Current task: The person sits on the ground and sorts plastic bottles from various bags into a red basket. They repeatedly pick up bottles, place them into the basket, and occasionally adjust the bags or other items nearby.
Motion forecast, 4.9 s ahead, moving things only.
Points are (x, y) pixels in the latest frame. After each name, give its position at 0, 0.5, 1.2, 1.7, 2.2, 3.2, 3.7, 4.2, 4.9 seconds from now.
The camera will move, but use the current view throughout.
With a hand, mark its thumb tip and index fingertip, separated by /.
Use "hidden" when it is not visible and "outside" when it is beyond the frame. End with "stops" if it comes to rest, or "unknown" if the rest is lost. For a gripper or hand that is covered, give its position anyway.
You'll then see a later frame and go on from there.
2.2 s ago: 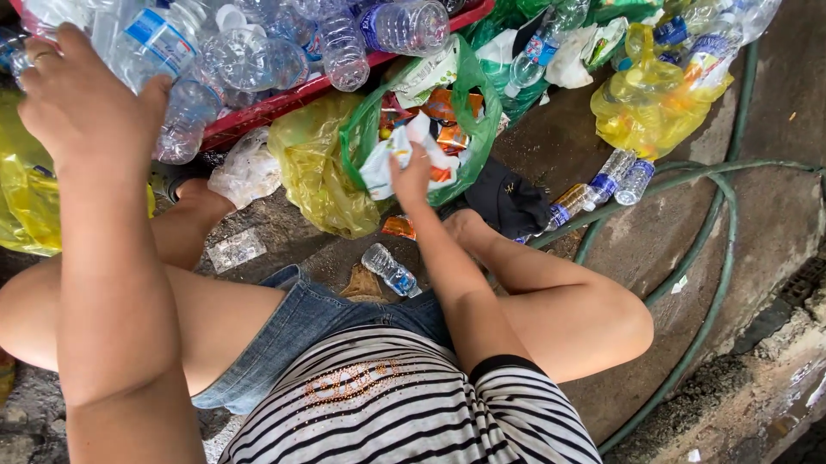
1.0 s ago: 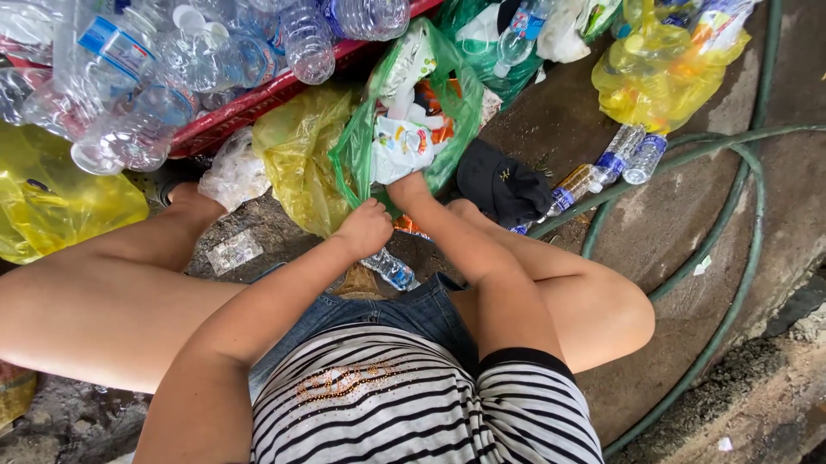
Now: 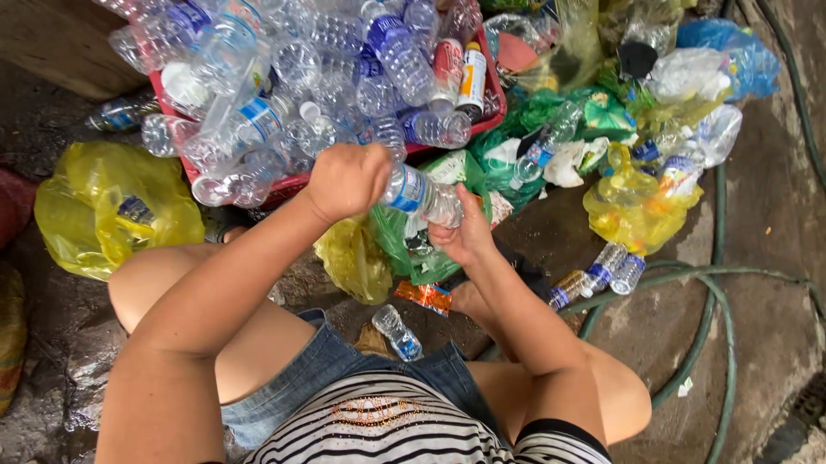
green plastic bag of wrappers: (426, 226) (426, 226) (426, 226) (409, 212) (406, 223) (410, 237) (412, 233) (413, 212) (391, 175)
clear bottle with blue label: (421, 195) (481, 81) hidden hidden hidden hidden hidden hidden hidden
white printed wrapper: (421, 201) (421, 201) (421, 201) (427, 197) (412, 234) (380, 255) (385, 245) (392, 209) hidden
left hand: (387, 165)/(379, 160) (341, 60)/(356, 81) (356, 70)/(344, 44) (416, 249)/(447, 211) (399, 258)/(406, 240) (390, 282)/(402, 256) (392, 246)/(384, 210) (361, 196)/(359, 195) (496, 165)/(495, 157)
right hand: (462, 185)/(435, 196) (509, 111)/(542, 77) unknown

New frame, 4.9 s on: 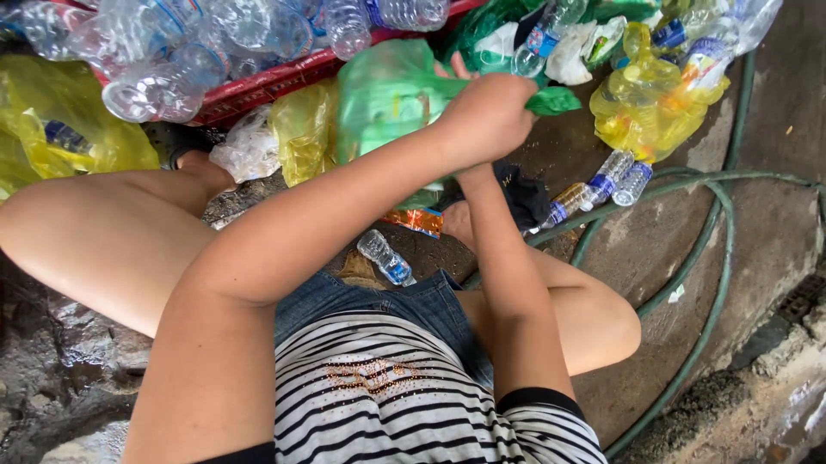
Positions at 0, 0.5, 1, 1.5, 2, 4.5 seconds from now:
green plastic bag of wrappers: (394, 110) (407, 106) (497, 96) (499, 136) (420, 155) (354, 89)
yellow plastic bag: (305, 131) (305, 131) (338, 141) (283, 126) (216, 128) (327, 48)
left hand: (522, 114)/(522, 103) (526, 123)/(528, 119) (318, 161)/(280, 139) (335, 113)/(333, 117) (388, 188)/(383, 110) (323, 145)/(333, 105)
right hand: (455, 105)/(462, 65) (449, 128)/(447, 86) (568, 107)/(553, 93) (535, 44)/(516, 33) outside unknown

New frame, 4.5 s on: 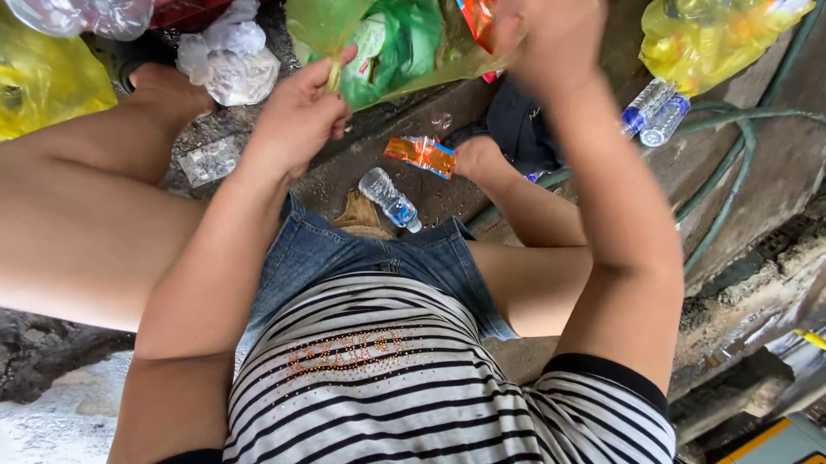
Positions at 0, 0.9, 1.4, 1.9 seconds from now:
green plastic bag of wrappers: (394, 49) (396, 146) stops
yellow plastic bag: (400, 45) (461, 148) stops
small clear bottle with blue label: (388, 198) (469, 122) (437, 65) outside
white bottle cap: (414, 226) (436, 158) (403, 35) outside
left hand: (343, 106)/(355, 51) (412, 164)/(425, 105) (405, 84)/(384, 44) outside

